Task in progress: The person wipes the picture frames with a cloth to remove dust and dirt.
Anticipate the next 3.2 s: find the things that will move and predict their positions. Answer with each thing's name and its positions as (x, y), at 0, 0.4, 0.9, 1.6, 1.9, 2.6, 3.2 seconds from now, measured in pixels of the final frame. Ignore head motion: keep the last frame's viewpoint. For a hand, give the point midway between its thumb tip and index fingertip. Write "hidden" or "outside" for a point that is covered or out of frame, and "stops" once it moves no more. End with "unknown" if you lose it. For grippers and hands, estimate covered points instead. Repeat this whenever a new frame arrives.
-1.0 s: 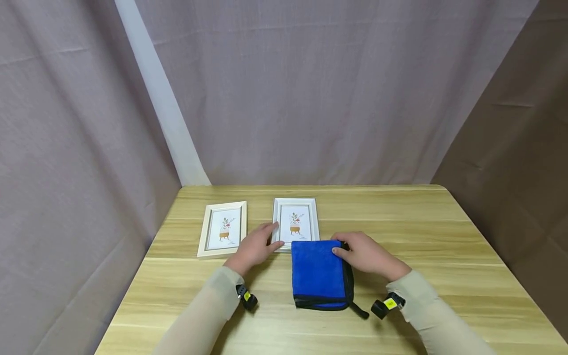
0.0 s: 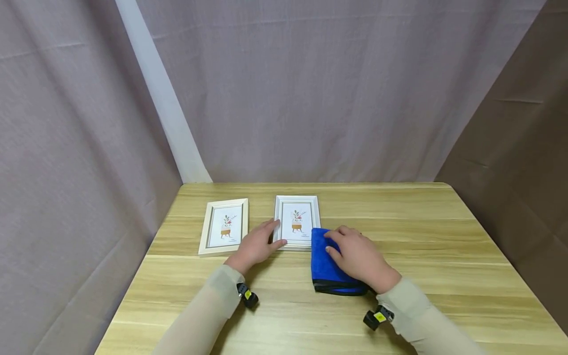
blue cloth with black trim: (340, 260) (337, 259) (336, 257) (331, 237) (330, 227) (327, 215) (324, 213)
right hand: (337, 240) (325, 246) (323, 242) (321, 224) (320, 216) (317, 204) (313, 202)

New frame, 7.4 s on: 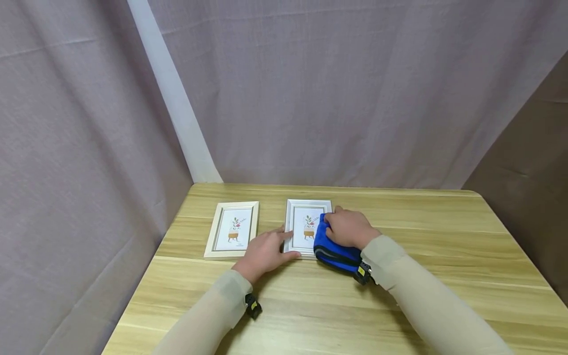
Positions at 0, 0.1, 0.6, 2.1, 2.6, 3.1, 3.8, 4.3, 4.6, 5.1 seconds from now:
blue cloth with black trim: hidden (341, 244) (341, 249) (344, 270) (343, 269) (342, 267) (339, 265) (337, 263) (336, 260) (335, 255)

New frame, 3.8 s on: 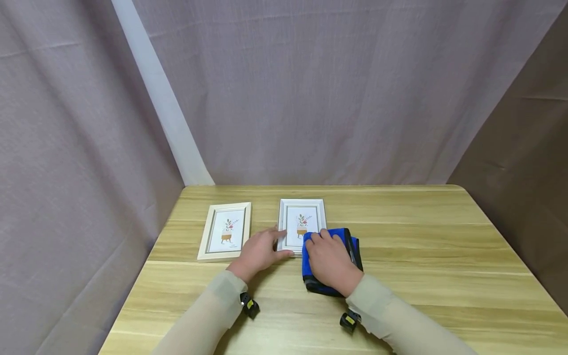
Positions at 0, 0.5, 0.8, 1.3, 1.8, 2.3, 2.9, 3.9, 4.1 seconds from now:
blue cloth with black trim: (332, 261) (330, 259) (328, 257) (327, 252) (326, 241) (325, 230) (325, 225) stops
right hand: (318, 248) (318, 246) (317, 244) (317, 236) (316, 228) (315, 220) (314, 215) stops

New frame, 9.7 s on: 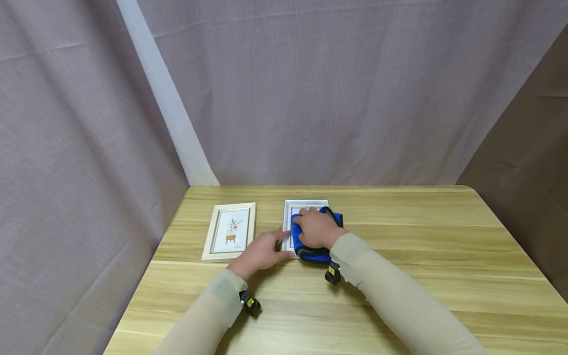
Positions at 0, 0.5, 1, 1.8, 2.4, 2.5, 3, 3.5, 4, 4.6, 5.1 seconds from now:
blue cloth with black trim: hidden (318, 243) (318, 253) (319, 258) (321, 261) (320, 261) (326, 261) (332, 262) (338, 263) (343, 264) (345, 265)

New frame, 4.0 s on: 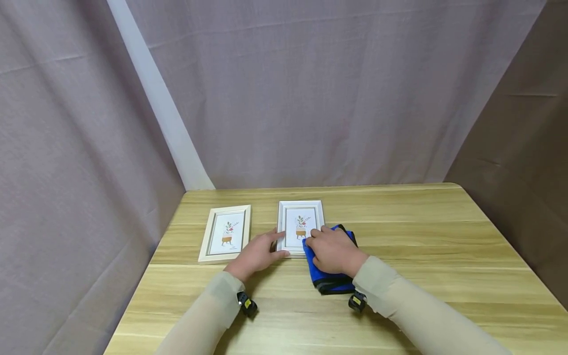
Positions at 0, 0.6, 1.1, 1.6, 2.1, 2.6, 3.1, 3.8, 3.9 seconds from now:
blue cloth with black trim: (332, 260) (337, 261) (338, 263) (339, 268) (337, 282) (324, 293) (302, 297) stops
right hand: (319, 249) (325, 249) (328, 252) (328, 257) (323, 273) (307, 285) (286, 290) (321, 239) (326, 235)

